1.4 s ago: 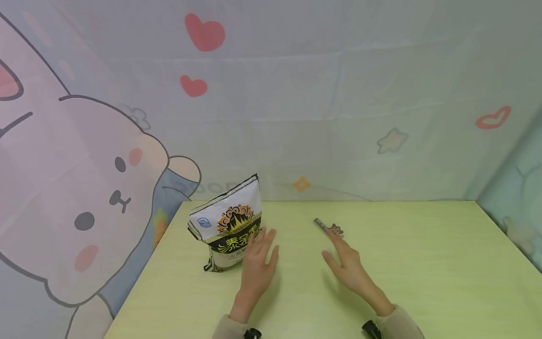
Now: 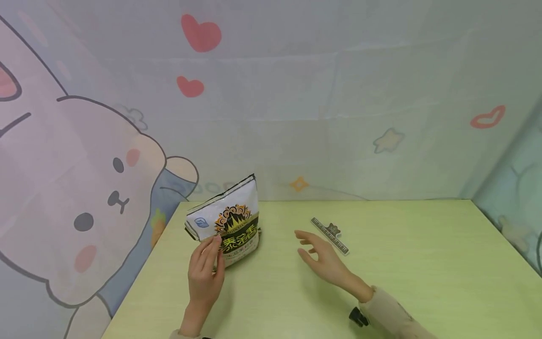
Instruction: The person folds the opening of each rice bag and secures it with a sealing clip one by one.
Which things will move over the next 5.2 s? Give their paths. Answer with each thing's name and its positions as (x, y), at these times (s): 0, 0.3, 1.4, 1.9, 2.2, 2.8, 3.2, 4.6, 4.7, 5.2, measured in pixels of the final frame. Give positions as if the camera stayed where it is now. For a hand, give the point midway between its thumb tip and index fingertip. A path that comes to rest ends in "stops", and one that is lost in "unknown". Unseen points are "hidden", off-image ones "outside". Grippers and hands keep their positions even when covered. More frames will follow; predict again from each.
left hand: (222, 240) (214, 242) (197, 233) (197, 232) (201, 230) stops
right hand: (293, 237) (290, 235) (274, 226) (261, 219) (251, 213) (233, 202) (220, 200) (213, 203) stops

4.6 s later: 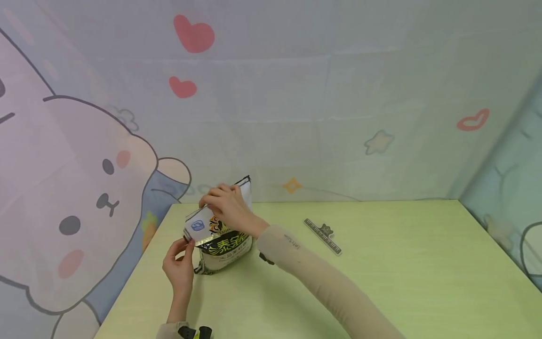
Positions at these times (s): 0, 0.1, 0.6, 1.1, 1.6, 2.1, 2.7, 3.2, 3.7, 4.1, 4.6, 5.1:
right hand: (206, 204) (207, 204) (209, 205) (210, 205) (212, 207) (217, 208) (219, 209) (221, 210) (228, 215) (238, 219) (256, 223) (268, 228)

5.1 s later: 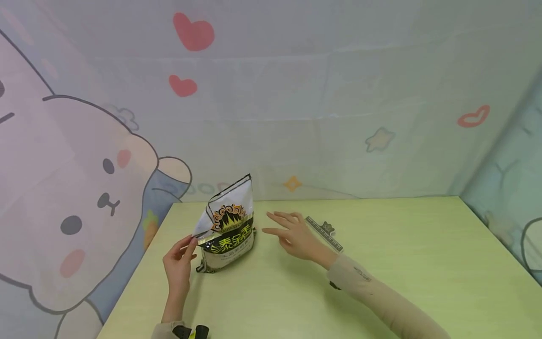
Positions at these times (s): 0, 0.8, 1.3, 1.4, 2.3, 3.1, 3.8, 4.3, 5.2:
long metal sealing clip: (325, 233) (325, 233) (325, 233) (325, 233) (325, 234) (323, 236) (318, 231) (316, 229) (310, 222)
right hand: (269, 227) (296, 226) (313, 224) (315, 223) (319, 221) (318, 225) (315, 227) (314, 225) (305, 221)

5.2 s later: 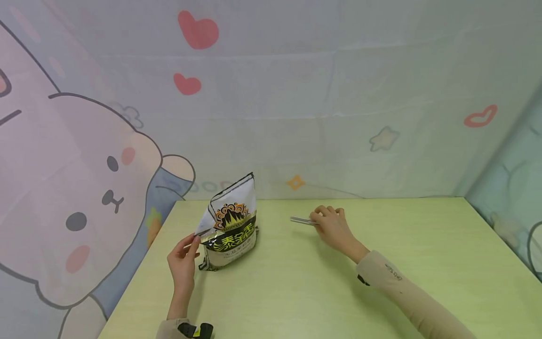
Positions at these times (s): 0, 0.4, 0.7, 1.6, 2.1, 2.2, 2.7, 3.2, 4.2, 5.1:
long metal sealing clip: (312, 222) (307, 222) (303, 219) (286, 203) (273, 197) (271, 196) (259, 193) (250, 189) (228, 188) (225, 189)
right hand: (308, 220) (302, 219) (298, 215) (286, 199) (274, 193) (271, 192) (261, 188) (254, 182) (232, 180) (216, 185)

